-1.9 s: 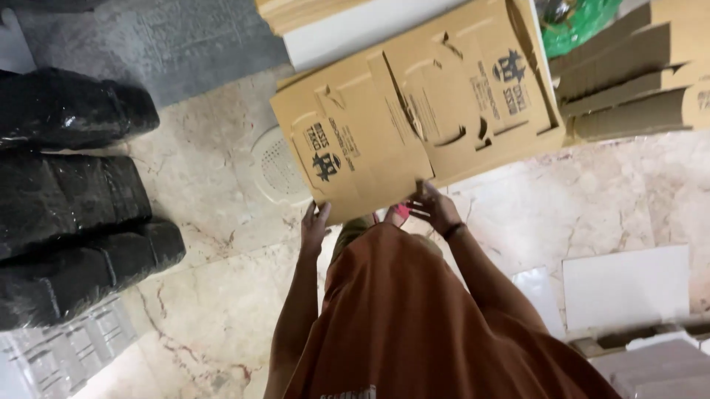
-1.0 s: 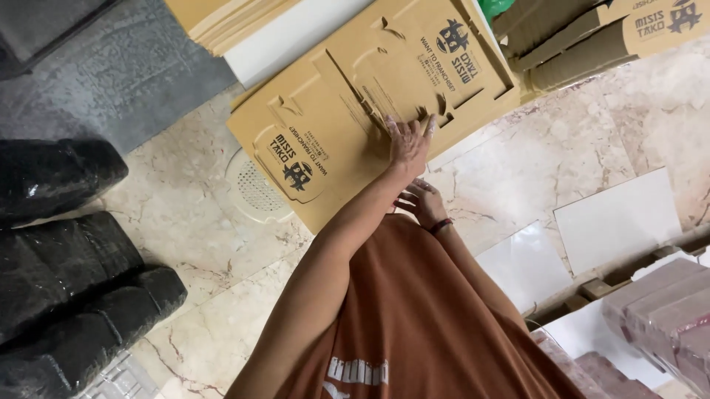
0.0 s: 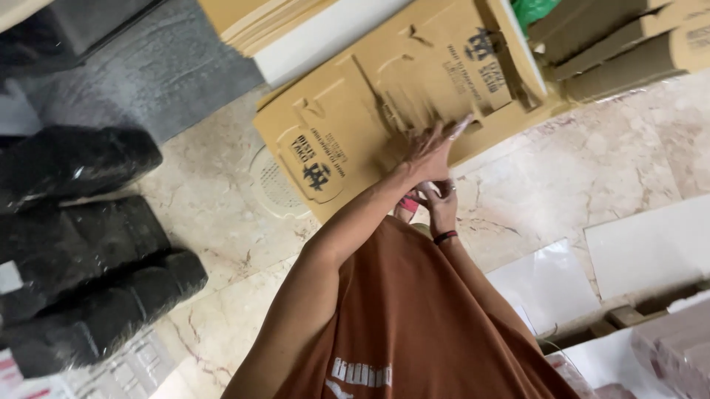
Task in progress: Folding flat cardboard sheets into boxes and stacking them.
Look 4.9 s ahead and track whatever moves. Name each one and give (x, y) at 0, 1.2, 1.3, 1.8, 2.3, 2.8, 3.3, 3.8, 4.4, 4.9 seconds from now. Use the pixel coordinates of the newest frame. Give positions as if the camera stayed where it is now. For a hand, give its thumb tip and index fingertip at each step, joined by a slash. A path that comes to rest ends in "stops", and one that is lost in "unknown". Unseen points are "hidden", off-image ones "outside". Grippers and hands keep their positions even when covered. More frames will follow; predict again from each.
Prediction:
die-cut cardboard offcut frame: (388, 109) (392, 124) (393, 124) (394, 123) (392, 122) (391, 126) (398, 128) (398, 132) (397, 130) (394, 140)
printed cardboard box blanks: (333, 150) (337, 147) (338, 150) (342, 149) (338, 156) (344, 151) (360, 151) (359, 155) (358, 152) (353, 162)
left hand: (448, 173)/(467, 117) (318, 219)/(302, 213) (316, 219)/(301, 213) (337, 180)/(305, 156) (401, 163)/(367, 122) (361, 179)/(368, 146) (369, 204)/(387, 161) (368, 200)/(388, 162) (364, 191)/(390, 160) (362, 186)/(368, 159)
right hand: (424, 182)/(433, 177) (409, 175)/(406, 187) (408, 174)/(407, 188) (410, 173)/(408, 190) (396, 168)/(392, 194) (374, 193)/(371, 203) (375, 198)/(371, 214) (372, 195)/(373, 208) (363, 195)/(367, 197) (374, 209)/(374, 228)

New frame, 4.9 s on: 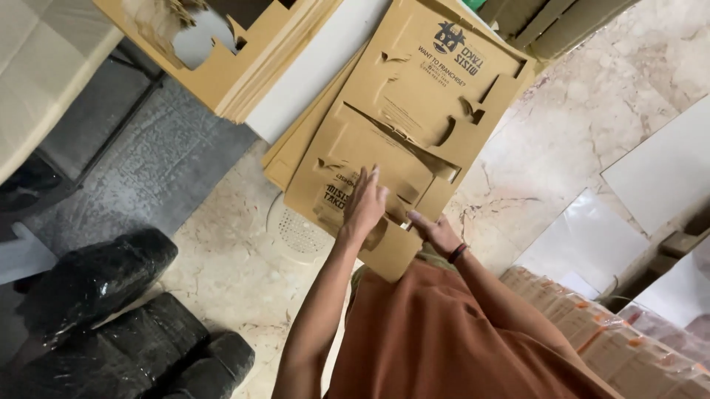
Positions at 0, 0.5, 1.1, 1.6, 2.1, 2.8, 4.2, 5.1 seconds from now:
die-cut cardboard offcut frame: (405, 140) (401, 134) (384, 126) (394, 127) (388, 132) (389, 134) (399, 121) (398, 128)
printed cardboard box blanks: (368, 177) (366, 178) (353, 177) (361, 181) (358, 183) (363, 171) stops
left hand: (387, 195)/(383, 168) (409, 244)/(387, 207) (388, 234)/(346, 218) (345, 236)/(349, 240) (345, 239)/(345, 243) (338, 240)/(335, 247) (340, 220)/(333, 225) (340, 228)/(330, 232)
right hand: (407, 212)/(414, 231) (431, 195)/(432, 216) (495, 66)/(513, 65) (501, 60)/(528, 59) (499, 44)/(513, 42) (490, 61)/(502, 52) (508, 37)/(517, 34) (493, 34)/(497, 28)

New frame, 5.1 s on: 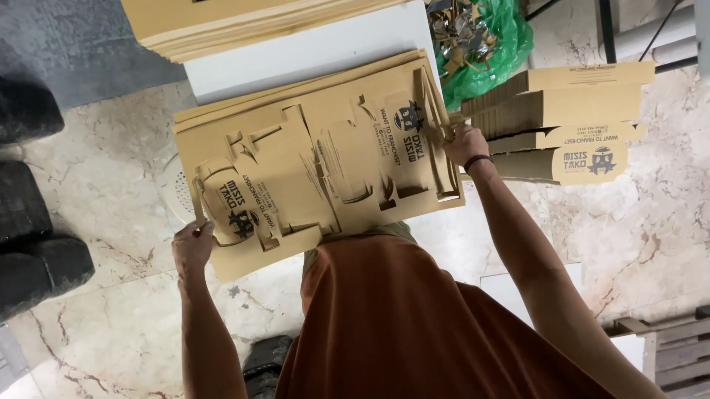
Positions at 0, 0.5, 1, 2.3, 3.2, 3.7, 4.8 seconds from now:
die-cut cardboard offcut frame: (322, 168) (323, 169) (322, 165) (335, 149) outside outside outside
left hand: (215, 225)/(205, 222) (216, 224)/(208, 221) (221, 223)/(212, 222) (140, 184)/(131, 168) outside outside (190, 20)/outside
right hand: (440, 141)/(448, 137) (451, 147)/(463, 141) (441, 147)/(449, 138) (506, 69)/(508, 73) outside outside outside

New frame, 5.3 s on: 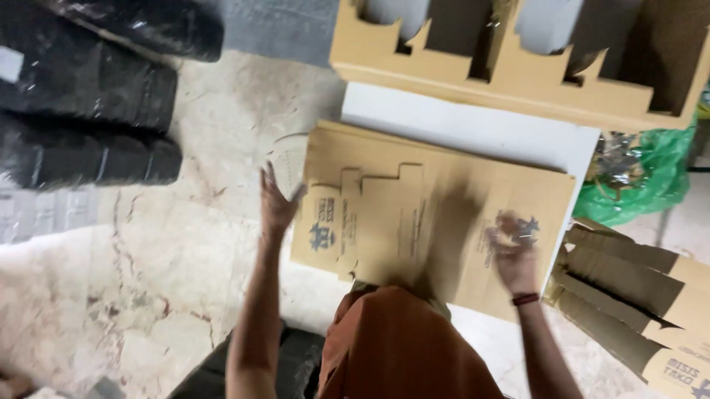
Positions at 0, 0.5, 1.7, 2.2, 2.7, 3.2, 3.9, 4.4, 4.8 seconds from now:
printed cardboard box blanks: (366, 222) (368, 229) (549, 366) outside (684, 320) (688, 324) stops
full printed cardboard sheets: (444, 216) (444, 216) (444, 216) (444, 216) (444, 216) (444, 216) (429, 221) (423, 220) (417, 219)
left hand: (307, 190)/(269, 162) (326, 253)/(304, 224) (519, 338)/(517, 329) (709, 355)/(671, 322) (621, 325)/(617, 314) (540, 325)/(544, 314) (302, 252)/(295, 235) (299, 249)/(297, 240) (313, 204)/(297, 178)
right hand: (507, 238)/(510, 222) (394, 245)/(413, 240) outside outside outside outside (513, 290)/(531, 287) (510, 287)/(529, 284) (507, 288)/(534, 285)

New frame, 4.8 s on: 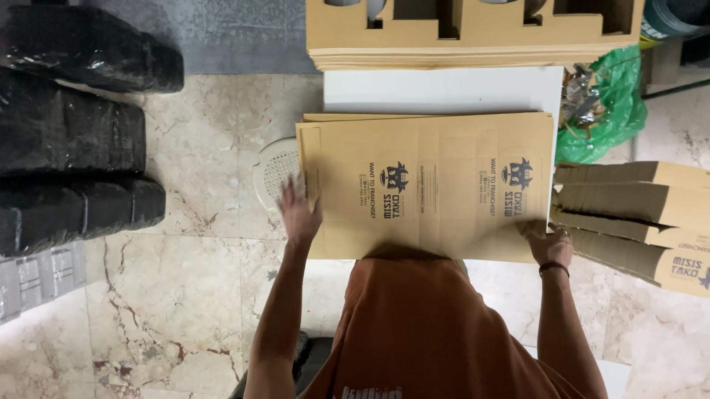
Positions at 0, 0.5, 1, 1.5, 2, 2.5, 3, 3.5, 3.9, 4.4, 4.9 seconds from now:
full printed cardboard sheets: (424, 188) (419, 193) (429, 199) (447, 245) (426, 177) (434, 187) (431, 182) (426, 189) (426, 185) (424, 179) (425, 192)
left hand: (322, 196)/(301, 174) (353, 146)/(341, 119) (360, 150)/(366, 141) (333, 221)/(341, 215) (319, 151)/(292, 124) (326, 234)/(306, 221) (315, 228)/(305, 219) (307, 232)/(303, 220) (308, 229)/(304, 213) (337, 132)/(316, 106) (330, 109)/(324, 118)
right hand: (522, 234)/(546, 226) (538, 221)/(542, 225) (531, 216)/(570, 208) (564, 286)/(555, 275) (547, 199)/(550, 195) (551, 199)/(549, 195) (550, 194)/(547, 197) (556, 200)/(555, 203) (549, 199)/(550, 208) (544, 179)/(558, 180) (539, 118)/(535, 113)

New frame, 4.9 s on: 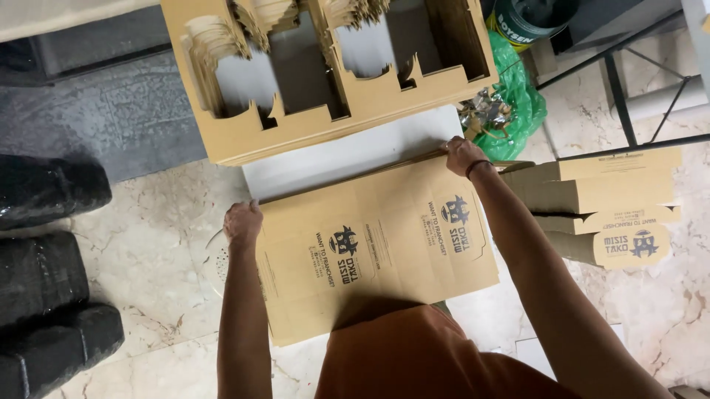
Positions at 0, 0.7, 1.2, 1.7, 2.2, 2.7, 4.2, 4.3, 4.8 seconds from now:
left hand: (256, 200)/(254, 208) (244, 217)/(216, 220) (271, 297)/(273, 295) (286, 296)/(261, 284) (286, 297)/(259, 285) (286, 298)/(260, 285) (289, 298)/(267, 286) (287, 299)/(267, 286) (340, 348)/(353, 348)
right hand: (449, 151)/(446, 146) (482, 179)/(488, 184) (482, 228)/(477, 230) (470, 232)/(476, 228) (479, 225)/(487, 228) (480, 229)/(487, 229) (509, 238)/(485, 237) (498, 257)/(479, 253) (490, 276)/(486, 271)

